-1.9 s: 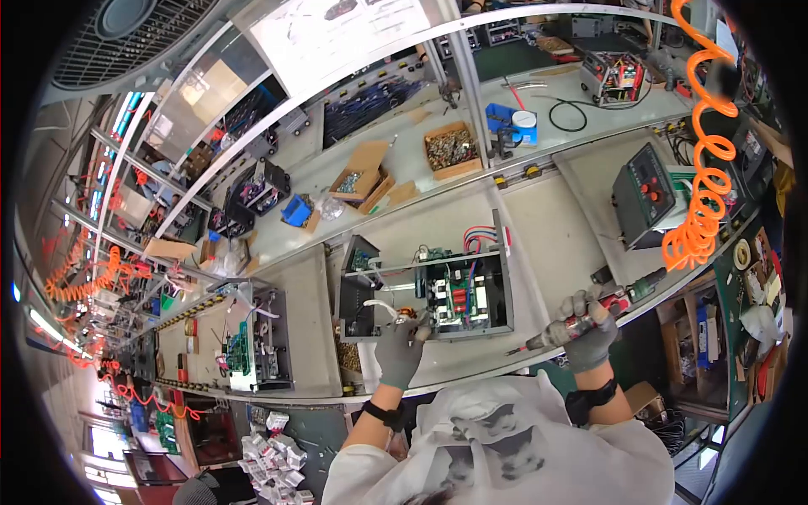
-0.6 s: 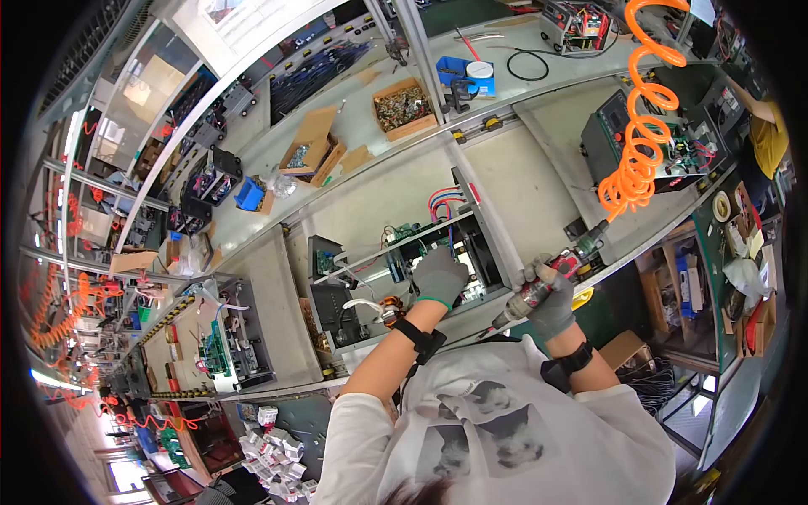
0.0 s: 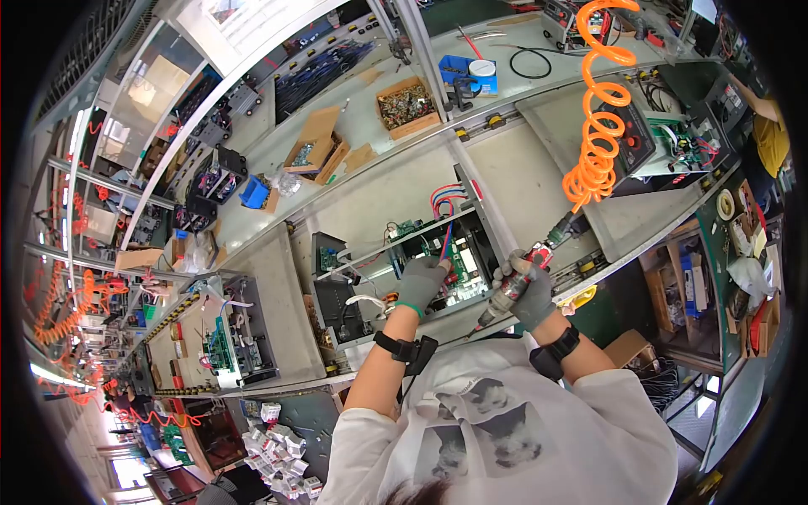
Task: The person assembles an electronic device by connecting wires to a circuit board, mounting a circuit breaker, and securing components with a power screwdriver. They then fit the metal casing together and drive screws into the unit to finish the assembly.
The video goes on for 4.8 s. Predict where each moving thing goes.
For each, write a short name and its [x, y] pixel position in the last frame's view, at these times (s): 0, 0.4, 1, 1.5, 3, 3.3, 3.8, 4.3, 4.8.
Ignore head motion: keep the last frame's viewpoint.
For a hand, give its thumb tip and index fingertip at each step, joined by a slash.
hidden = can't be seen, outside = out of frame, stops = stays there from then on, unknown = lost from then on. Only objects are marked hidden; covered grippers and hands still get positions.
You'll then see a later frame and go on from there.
left hand: [444, 260]/[442, 270] [446, 262]/[433, 258] [446, 260]/[440, 260] [457, 278]/[441, 289] [430, 254]/[424, 258] [420, 244]/[418, 244] [419, 252]/[413, 254] [424, 253]/[417, 259] [423, 247]/[416, 254]

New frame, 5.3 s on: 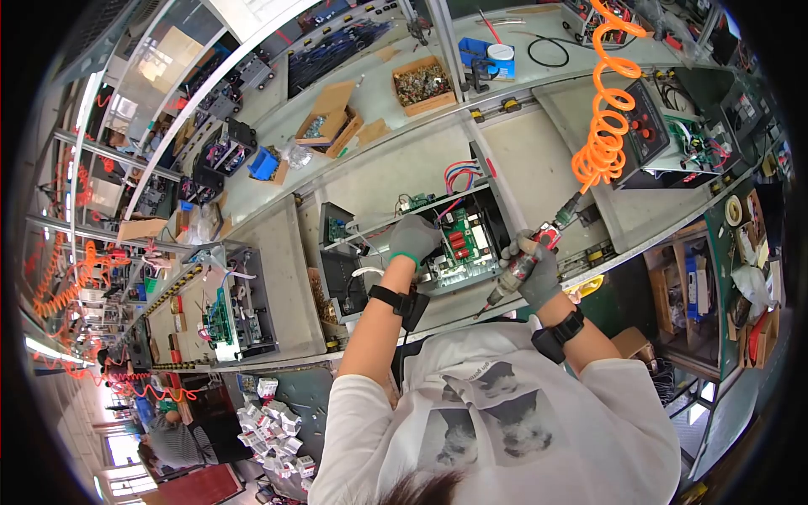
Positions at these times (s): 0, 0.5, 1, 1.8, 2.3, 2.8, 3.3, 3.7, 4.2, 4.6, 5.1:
red and black power screwdriver: [533, 252] [533, 251] [532, 253] [531, 254] [529, 251] [530, 251] [532, 252] [542, 241] [537, 191] [521, 182] [540, 212]
left hand: [438, 230]/[428, 233] [443, 237]/[431, 239] [447, 241]/[435, 240] [451, 247]/[439, 231] [446, 231]/[433, 239] [444, 230]/[429, 236] [444, 230]/[435, 236] [443, 231]/[431, 237] [436, 243]/[431, 253] [454, 257]/[450, 266] [462, 245]/[475, 248]
right hand: [522, 242]/[520, 239] [523, 241]/[521, 237] [522, 243]/[520, 237] [517, 247]/[517, 244] [512, 242]/[509, 239] [513, 243]/[511, 241] [516, 243]/[513, 240] [529, 236]/[524, 231] [524, 174]/[526, 168] [503, 172]/[510, 165] [535, 197]/[537, 186]

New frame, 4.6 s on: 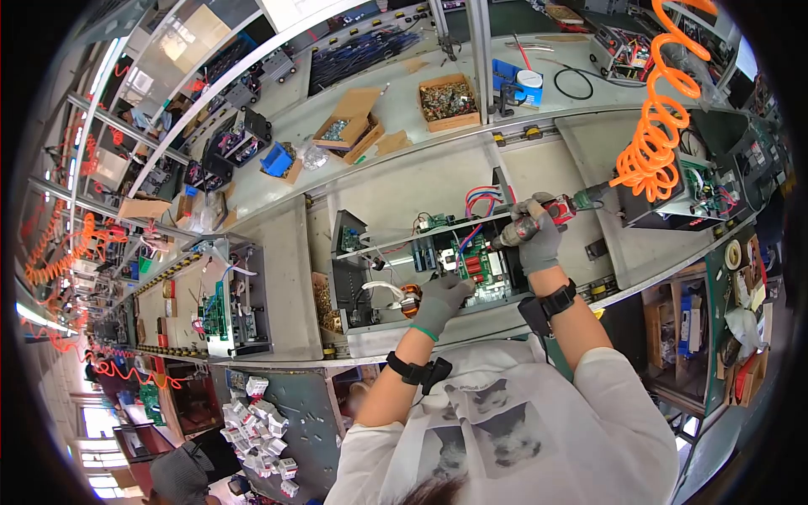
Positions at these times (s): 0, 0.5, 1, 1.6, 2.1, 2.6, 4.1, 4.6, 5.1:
red and black power screwdriver: [545, 216] [564, 249] [573, 263] [579, 263] [586, 265] [585, 269] [589, 263] [578, 253] [524, 241]
left hand: [470, 281]/[464, 289] [480, 270]/[492, 274] [486, 280]/[495, 277] [489, 279]/[494, 273] [491, 282]/[496, 283] [488, 275]/[495, 280] [465, 256]/[453, 263] [462, 256]/[454, 259] [452, 255]/[446, 257]
right hand: [530, 205]/[536, 197] [562, 234]/[564, 224] [569, 247]/[570, 238] [576, 250]/[579, 240] [583, 254]/[585, 242] [581, 257]/[584, 244] [584, 252]/[587, 241] [570, 242]/[573, 232] [498, 236]/[506, 225]

